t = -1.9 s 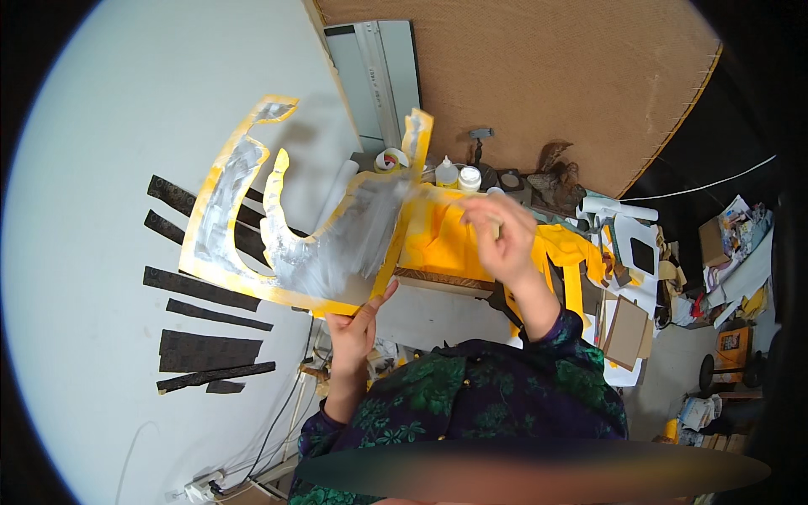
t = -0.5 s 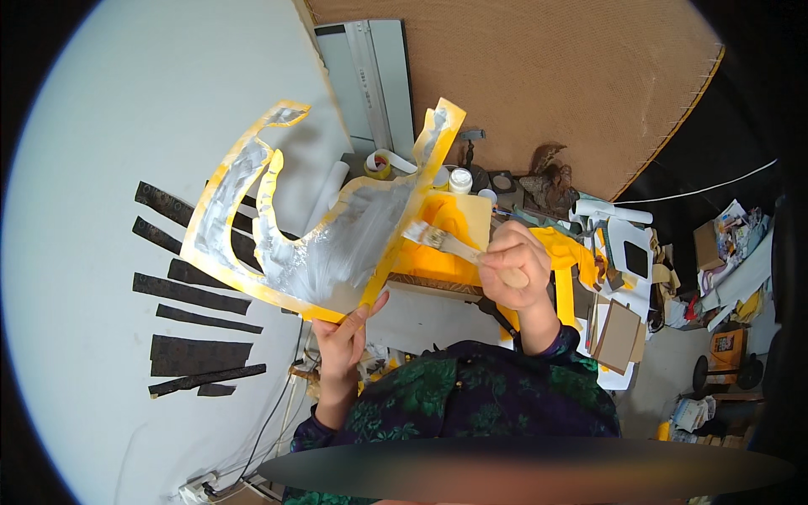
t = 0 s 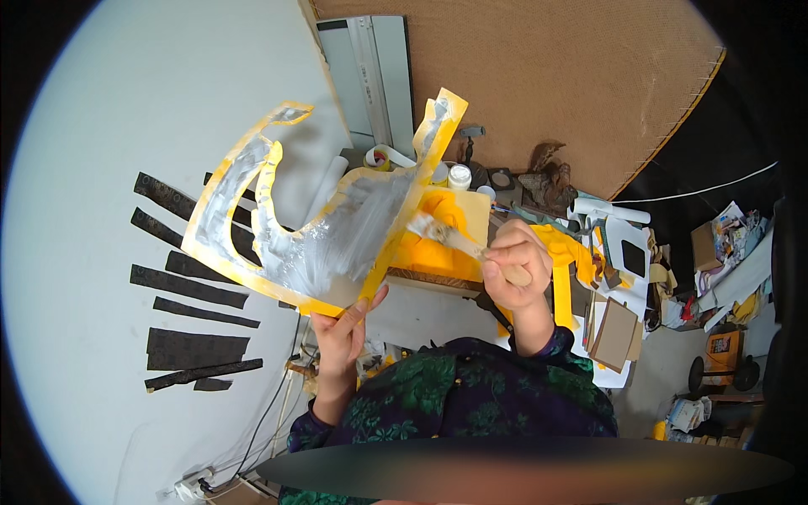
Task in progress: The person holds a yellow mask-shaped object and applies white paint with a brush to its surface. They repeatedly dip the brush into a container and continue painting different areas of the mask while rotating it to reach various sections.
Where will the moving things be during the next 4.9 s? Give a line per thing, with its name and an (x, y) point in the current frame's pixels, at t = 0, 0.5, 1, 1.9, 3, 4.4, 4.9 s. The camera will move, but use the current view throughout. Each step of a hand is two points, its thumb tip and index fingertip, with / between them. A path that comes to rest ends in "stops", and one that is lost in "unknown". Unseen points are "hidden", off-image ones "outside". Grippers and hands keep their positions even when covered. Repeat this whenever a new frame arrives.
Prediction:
yellow mask-shaped cutout: (326, 255) (320, 253) (316, 251) (321, 252) (318, 249) (328, 266) (318, 272)
wooden-handled paintbrush: (467, 246) (451, 266) (450, 253) (431, 279) (439, 265) (441, 256) (499, 195)
left hand: (362, 305)/(341, 267) (363, 305)/(338, 268) (366, 299)/(343, 270) (372, 301)/(351, 275) (374, 300)/(348, 269) (336, 321)/(298, 245) (317, 311)/(281, 264)
right hand: (474, 251)/(487, 251) (460, 272)/(470, 270) (467, 255)/(474, 250) (443, 278)/(458, 288) (448, 262)/(466, 275) (417, 275)/(418, 281) (506, 204)/(504, 207)

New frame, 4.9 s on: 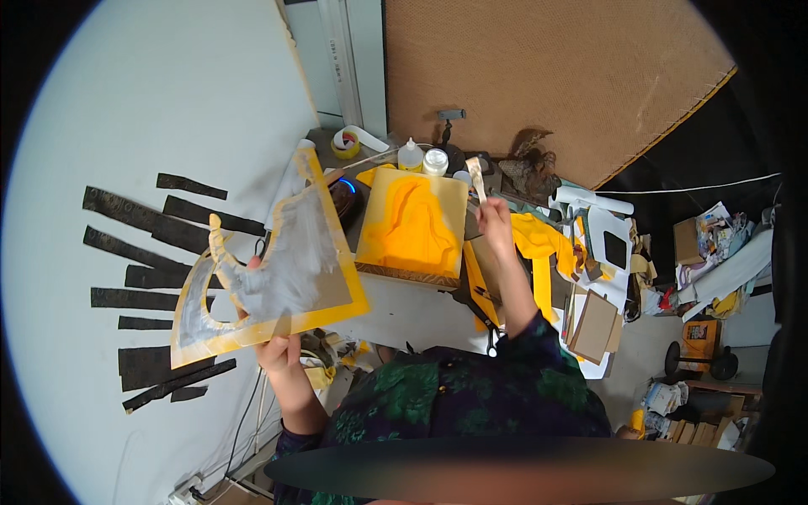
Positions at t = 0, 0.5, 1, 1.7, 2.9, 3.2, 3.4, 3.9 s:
yellow mask-shaped cutout: (280, 288) (271, 282) (274, 264) (250, 310) (240, 315) (247, 315) (235, 321) (233, 324)
wooden-handled paintbrush: (480, 187) (443, 153) (454, 158) (382, 320) (342, 353) (327, 367) (359, 363) (323, 407)
left hand: (282, 334)/(240, 280) (286, 323)/(241, 272) (274, 319)/(253, 255) (241, 384)/(219, 277) (252, 388)/(213, 286) (244, 391)/(212, 286) (239, 393)/(207, 289) (243, 393)/(199, 291)
right hand: (487, 198)/(485, 200) (442, 149)/(446, 152) (472, 150)/(467, 161) (405, 309)/(415, 313) (365, 349)/(375, 359) (353, 360)/(363, 364) (374, 373)/(383, 378) (365, 420)/(335, 425)

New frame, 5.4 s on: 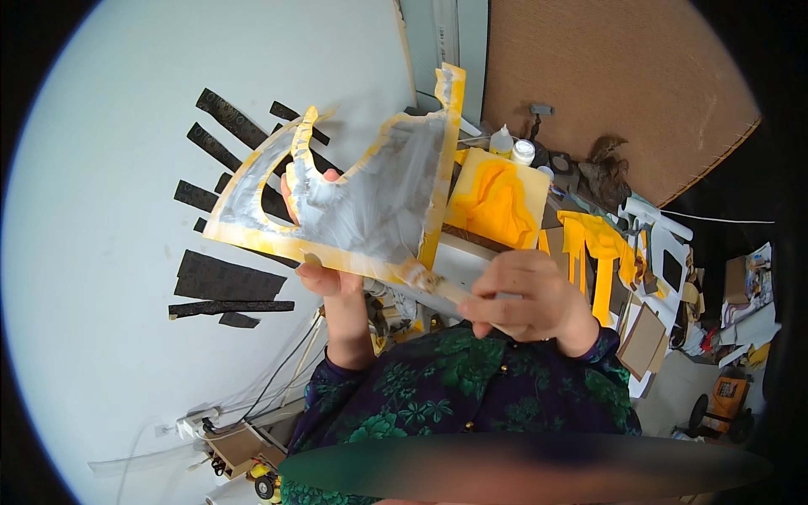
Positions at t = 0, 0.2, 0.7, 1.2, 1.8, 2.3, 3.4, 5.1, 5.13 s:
yellow mask-shaped cutout: (353, 206) (356, 204) (361, 200) (366, 206) (361, 199) (373, 191) (357, 214) hidden hidden
wooden-handled paintbrush: (452, 294) (451, 280) (476, 253) (545, 137) (545, 145) (493, 228) (485, 273) (488, 287) (496, 291)
left hand: (302, 271)/(287, 181) (305, 269)/(288, 180) (315, 258)/(298, 175) (342, 252)/(307, 194) (348, 241)/(332, 193) (342, 246)/(338, 172) (311, 277)/(318, 187) unknown
right hand: (477, 319)/(469, 312) (476, 319)/(470, 308) (505, 289)/(495, 278) (551, 133)/(553, 139) (557, 143)/(555, 147) (508, 238)/(521, 231) (501, 278)/(513, 272) (507, 291)/(519, 299) (510, 291)/(519, 297)

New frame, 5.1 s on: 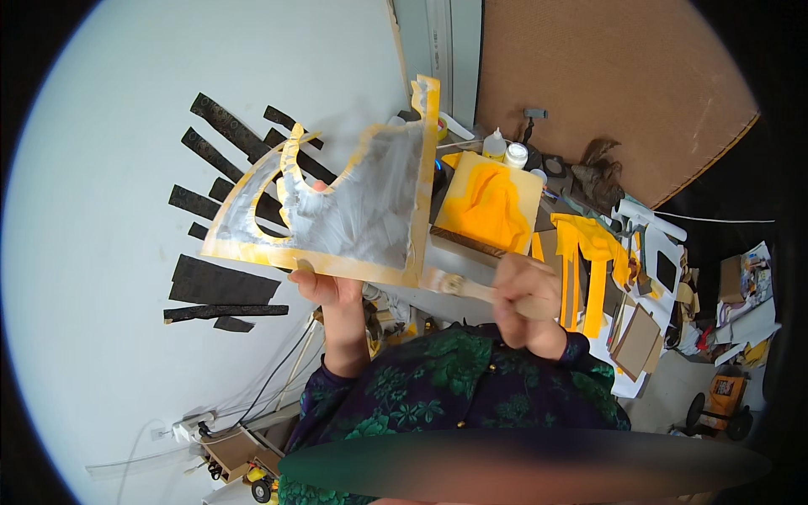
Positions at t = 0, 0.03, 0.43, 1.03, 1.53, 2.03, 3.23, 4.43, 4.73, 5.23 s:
yellow mask-shaped cutout: hidden hidden (353, 221) (357, 230) (363, 234) (367, 228) (300, 161) (305, 147) (304, 147) (333, 124)
wooden-handled paintbrush: (480, 292) (489, 295) (525, 252) (492, 252) (535, 214) (557, 172) (461, 233) (438, 256) (457, 254) (470, 227)
right hand: (499, 295)/(511, 303) (502, 295)/(511, 302) (551, 263)/(558, 257) (504, 255)/(515, 255) (554, 217)/(560, 219) (539, 208)/(545, 189) (450, 256)/(470, 203) (451, 276)/(452, 254) (466, 276)/(468, 259) (479, 253)/(479, 235)

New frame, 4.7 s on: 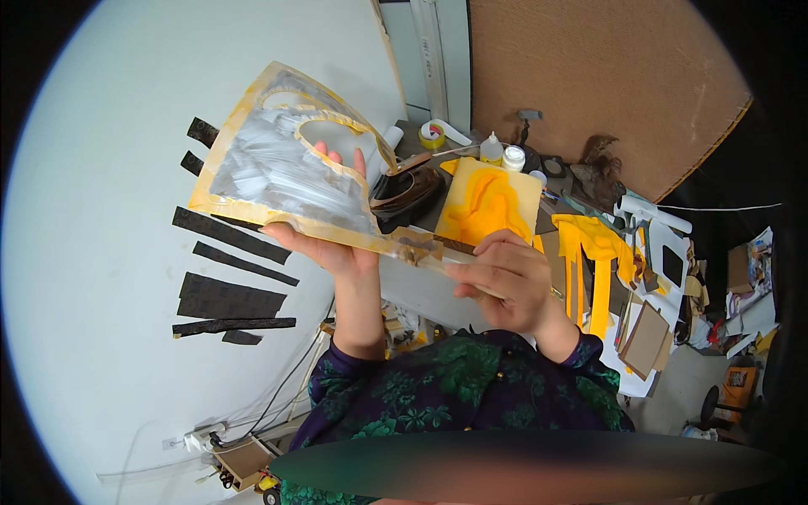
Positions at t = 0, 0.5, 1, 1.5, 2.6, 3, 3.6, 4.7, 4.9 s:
yellow mask-shaped cutout: (290, 170) (318, 145) (332, 157) (327, 157) (268, 183) (269, 179) (292, 171) (298, 177) (297, 177)
wooden-handled paintbrush: (442, 266) (454, 239) (529, 152) (525, 159) (441, 263) (445, 271) (454, 256) (449, 289) (468, 297)
left hand: (257, 232)/(287, 156) (284, 206)/(319, 138) (303, 194)/(327, 151) (302, 195)/(326, 154) (251, 258)/(271, 170) (243, 253)/(268, 164) (248, 225)/(283, 150) stops
right hand: (452, 288)/(451, 271) (465, 264)/(462, 246) (537, 147)/(539, 146) (529, 157)/(529, 156) (447, 293)/(451, 267) (454, 291)/(455, 270) (460, 277)/(467, 259) (461, 301)/(464, 295) (477, 310)/(482, 301)

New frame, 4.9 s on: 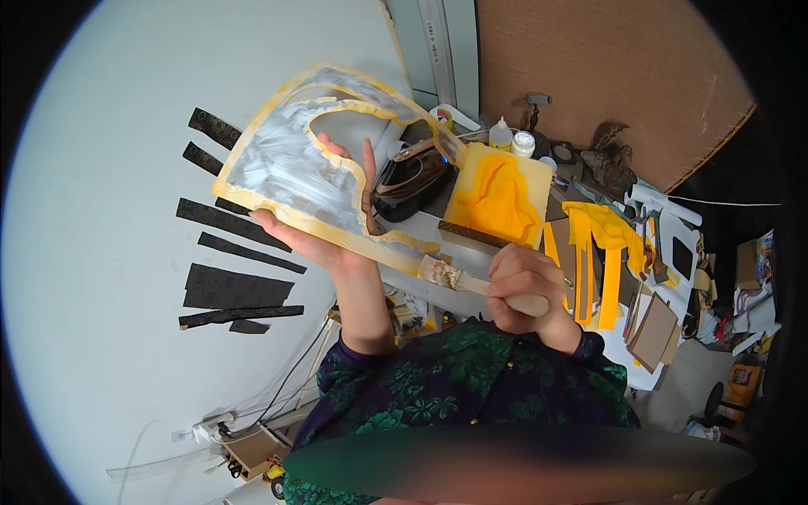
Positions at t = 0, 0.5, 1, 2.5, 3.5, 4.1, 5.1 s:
yellow mask-shaped cutout: (300, 164) (272, 171) (274, 170) (269, 175) (271, 174) (278, 172) (314, 169)
wooden-handled paintbrush: (477, 285) (475, 284) (459, 278) (449, 276) (470, 307) (472, 285) (481, 230)
left hand: (249, 213)/(287, 139) (235, 236)/(262, 150) (234, 238)/(263, 151) (227, 237)/(254, 154) (227, 231)/(251, 159) (233, 227)/(264, 153) (257, 208)/(314, 137)
right hand: (487, 299)/(492, 290) (482, 297)/(491, 290) (472, 287)/(476, 286) (452, 290)/(470, 276) (475, 310)/(486, 312) (480, 283)/(494, 286) (489, 217)/(493, 215)

